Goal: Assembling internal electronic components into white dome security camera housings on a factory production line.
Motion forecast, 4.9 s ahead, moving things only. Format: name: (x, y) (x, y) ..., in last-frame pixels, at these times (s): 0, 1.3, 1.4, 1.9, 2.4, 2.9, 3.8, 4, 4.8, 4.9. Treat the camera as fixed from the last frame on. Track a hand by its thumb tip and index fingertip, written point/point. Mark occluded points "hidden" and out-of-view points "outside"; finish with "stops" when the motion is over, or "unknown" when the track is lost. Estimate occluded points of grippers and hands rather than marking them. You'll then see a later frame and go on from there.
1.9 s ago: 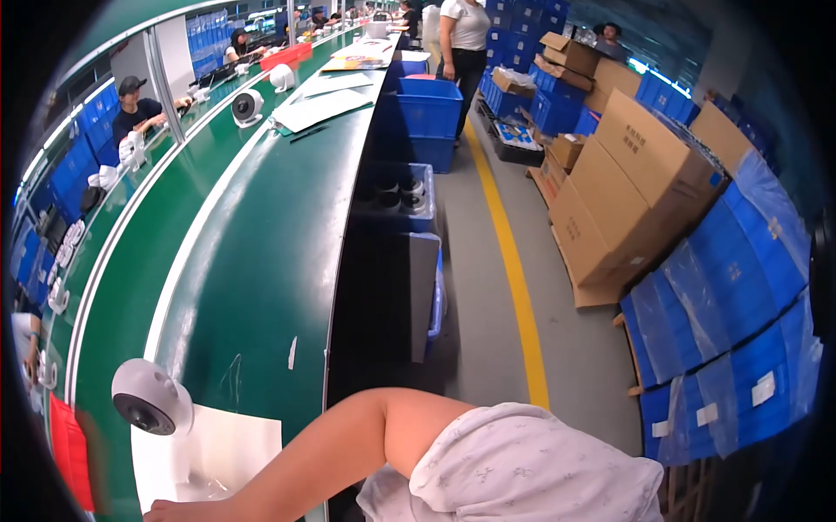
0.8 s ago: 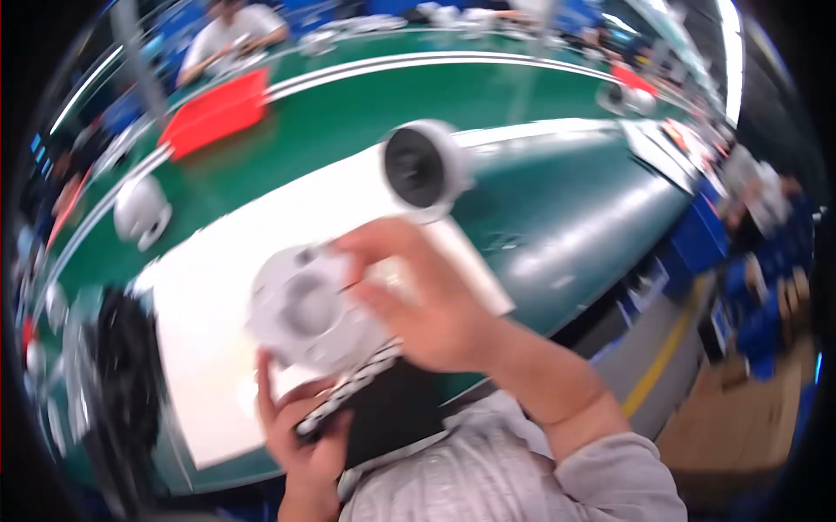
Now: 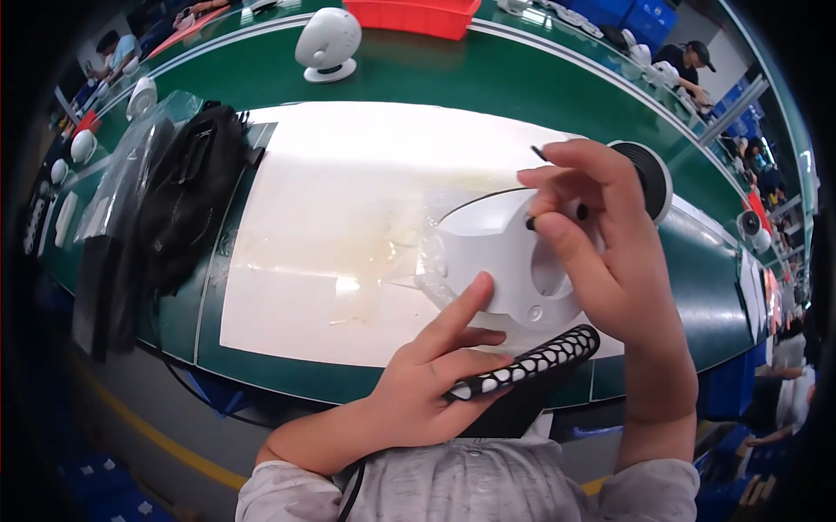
black sheet of adhesive rubber pads: (522, 381) (515, 382) (515, 382) (523, 376) (514, 376) (395, 380) (384, 367) (392, 384) (470, 386) (468, 388)
white dome security camera: (509, 258) (524, 242) (525, 242) (515, 247) (521, 247) (563, 80) (651, 135) stops
white dome security camera: (328, 43) (328, 43) (328, 43) (328, 43) (328, 43) (328, 43) (476, 77) (495, 143) (505, 246) (505, 246)
left hand: (500, 385)/(508, 361) (495, 363)/(495, 343) (498, 364)/(496, 346) (495, 361)/(485, 346) (482, 370)/(470, 354) (352, 381)/(337, 365) (340, 363)/(326, 348) (349, 384)/(335, 369) (437, 384)/(423, 356) (432, 386)/(418, 365)
right hand: (554, 225)/(550, 151) (536, 360)/(545, 326) (539, 357)/(543, 345) (581, 311)/(588, 291) (591, 266)/(572, 240) (541, 115)/(540, 106) (477, 76)/(484, 65) (550, 113)/(545, 113) (516, 381)/(536, 344) (519, 380)/(532, 346)

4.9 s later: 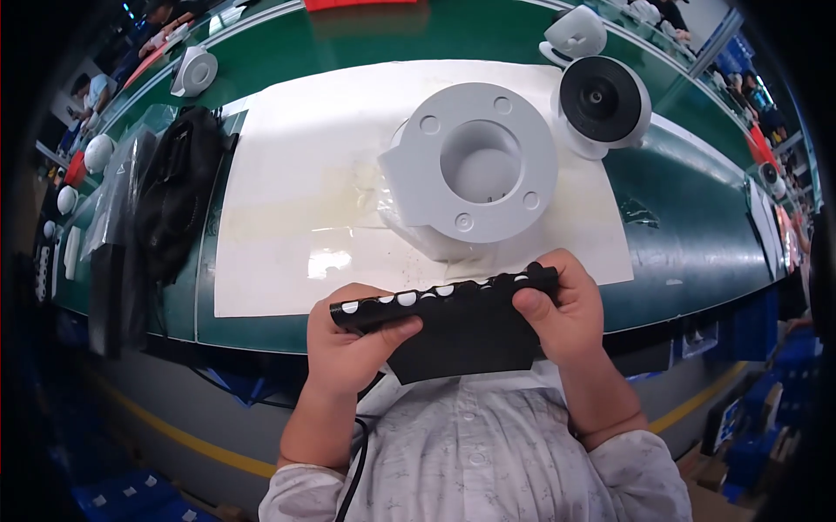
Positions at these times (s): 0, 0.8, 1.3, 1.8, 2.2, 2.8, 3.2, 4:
black sheet of adhesive rubber pads: (455, 326) (445, 332) (438, 334) (477, 311) (502, 306) (506, 298) (504, 294) (487, 298)
left hand: (415, 328)/(396, 306) (416, 331)/(402, 318) (417, 337)/(408, 325) (438, 310)/(427, 285) (455, 317)/(465, 292) (462, 311)/(472, 279) (468, 304)/(472, 277) (464, 289)/(458, 260)
right hand: (511, 312)/(522, 274) (515, 297)/(555, 247) (493, 318)/(494, 292) (560, 117)/(649, 11) (548, 117)/(572, 4) (498, 128)/outside (493, 121)/(478, 38) (516, 201)/(526, 202)

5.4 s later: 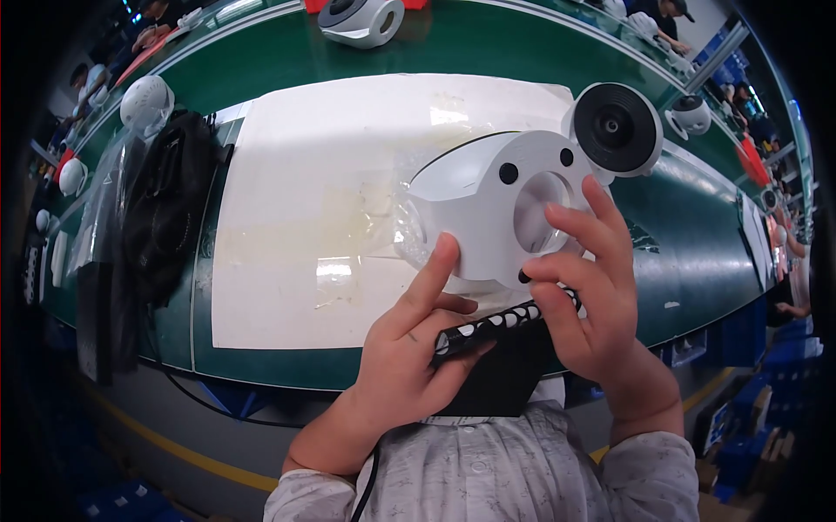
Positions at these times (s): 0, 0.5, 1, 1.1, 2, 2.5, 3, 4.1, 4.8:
black sheet of adhesive rubber pads: (499, 360) (494, 364) (504, 356) (503, 355) (500, 357) (464, 358) (369, 352) (332, 336) (350, 330)
white dome security camera: (499, 209) (503, 209) (512, 213) (513, 211) (511, 212) (548, 129) (368, 9) (396, 21) (396, 21)
white dome security camera: (361, 20) (361, 20) (361, 20) (361, 20) (361, 20) (361, 20) (361, 20) (490, 29) (358, 199)
left hand: (473, 340)/(465, 322) (474, 339)/(467, 319) (468, 339)/(462, 326) (469, 337)/(461, 325) (467, 342)/(463, 327) (423, 362)/(404, 348) (329, 360)/(311, 343) (289, 335)/(275, 311) (319, 330)/(308, 303)
right hand: (538, 287)/(538, 269) (517, 328)/(517, 293) (574, 258)/(582, 250) (574, 245)/(580, 237) (571, 291)/(581, 250) (557, 171)/(546, 158) (393, 73)/(388, 67) (520, 38)/(520, 24) (422, 188)/(431, 103)

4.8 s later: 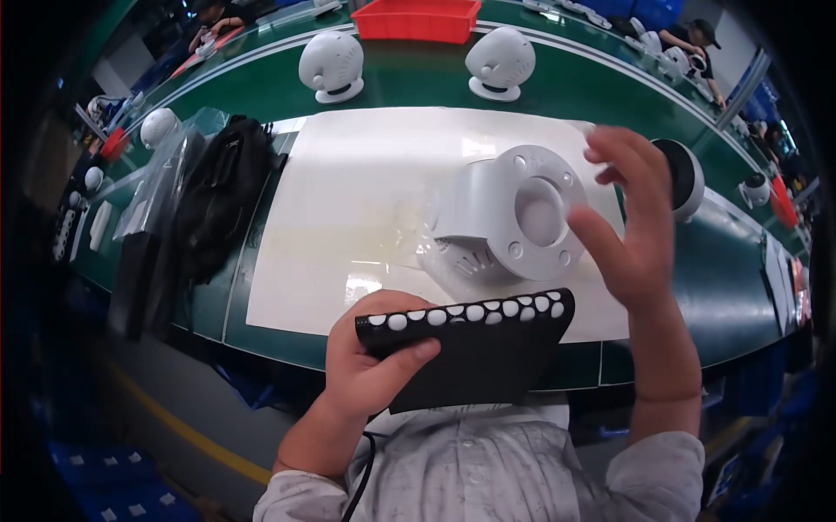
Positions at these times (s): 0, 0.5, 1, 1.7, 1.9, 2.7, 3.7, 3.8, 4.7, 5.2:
black sheet of adhesive rubber pads: (468, 350) (460, 362) (450, 364) (499, 362) (487, 362) (468, 370) (450, 369) (450, 368) (465, 368) (465, 366)
white dome security camera: (512, 215) (512, 215) (512, 215) (501, 227) (498, 230) (464, 236) (451, 221) (451, 223) (479, 224) (485, 223)
left hand: (431, 349)/(424, 320) (414, 356)/(392, 339) (417, 357)/(394, 343) (472, 351)/(451, 324) (463, 344)/(448, 319) (453, 347)/(435, 323) (455, 345)/(432, 324) (455, 343)/(433, 323) (453, 340)/(438, 316) (457, 341)/(443, 316)
right hand: (563, 216)/(578, 143) (523, 348)/(518, 279) (517, 333)/(539, 327) (566, 188)/(586, 120) (556, 201)/(571, 129) (522, 215)/(550, 133) (485, 272)/(492, 263) (481, 278)/(486, 269) (524, 291)/(531, 288) (541, 304)/(542, 279)

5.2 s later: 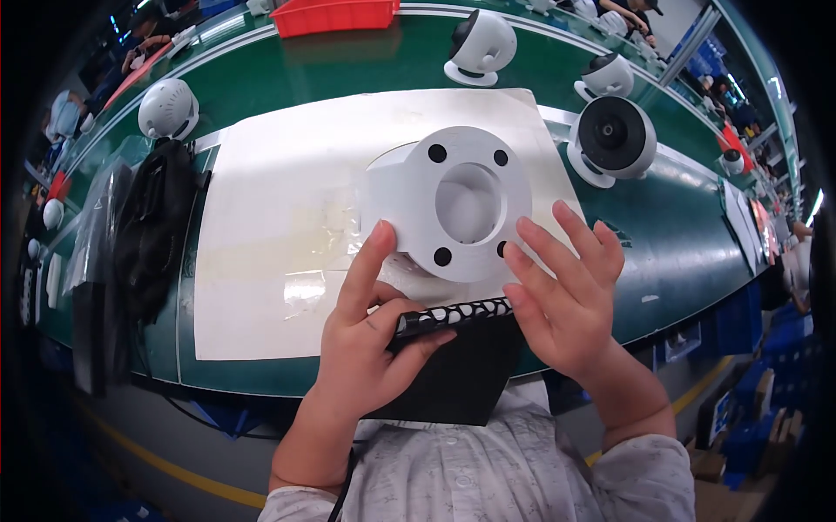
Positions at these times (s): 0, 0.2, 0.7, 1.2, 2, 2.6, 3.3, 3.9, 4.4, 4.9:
black sheet of adhesive rubber pads: (452, 360) (462, 355) (364, 359) (400, 349) (367, 325) (387, 344) (424, 348) (411, 364) (396, 371) (463, 353)
white dome security camera: (451, 205) (448, 203) (359, 89) (398, 44) (451, 40) (525, 44) stops
white dome security camera: (481, 47) (481, 47) (481, 47) (481, 47) (510, 29) (427, 198) (432, 187) (432, 187) (432, 187) (435, 211)
left hand: (438, 334)/(419, 312) (438, 336)/(417, 316) (317, 367)/(291, 344) (287, 359)/(268, 313) (276, 333)/(263, 309) (317, 338)/(298, 303) (401, 329)/(382, 305) (413, 342)/(403, 328) (410, 351)/(402, 335) (430, 343)/(432, 323)
right hand: (522, 283)/(520, 258) (514, 250)/(521, 185) (390, 61)/(385, 21) (393, 101)/(404, 92) (492, 46)/(505, 35) (482, 175)/(476, 156) (470, 321)/(489, 281) (447, 336)/(454, 322) (412, 343)/(400, 335) (498, 134)/(519, 27)

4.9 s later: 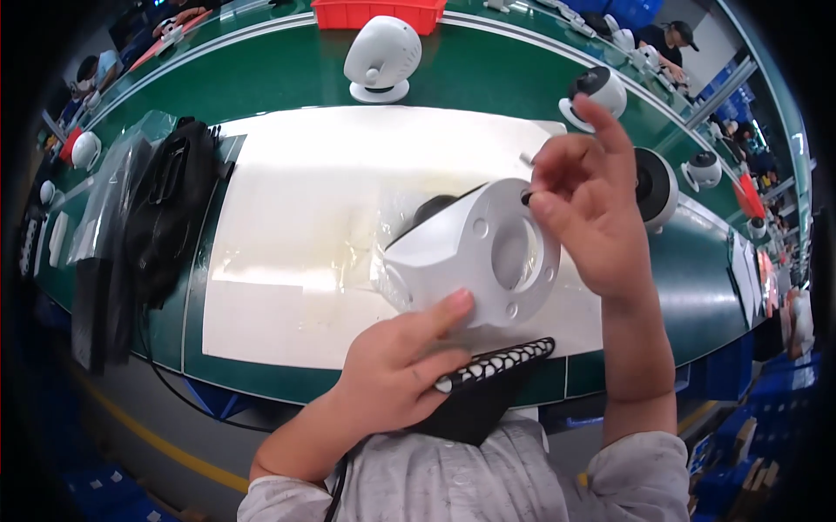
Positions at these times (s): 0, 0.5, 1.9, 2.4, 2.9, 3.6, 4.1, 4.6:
black sheet of adhesive rubber pads: (481, 389) (482, 380) (456, 372) (449, 366) (442, 377) (445, 377) (455, 375) (454, 372)
white dome security camera: (473, 254) (471, 265) (414, 218) (437, 226) (450, 231) (452, 230) (456, 229) (450, 234)
left hand: (451, 375)/(457, 360) (438, 376)/(441, 363) (415, 345)/(404, 331) (415, 346)/(405, 324) (412, 357)/(415, 340) (416, 353)/(419, 333) (417, 355)/(416, 337) (426, 352)/(417, 337)
right hand: (549, 201)/(589, 95) (542, 244)/(591, 150) outside (546, 288)/(556, 277) (484, 298)/(489, 290) (479, 331)/(482, 293) (508, 303)/(519, 294) (532, 274)/(537, 254)

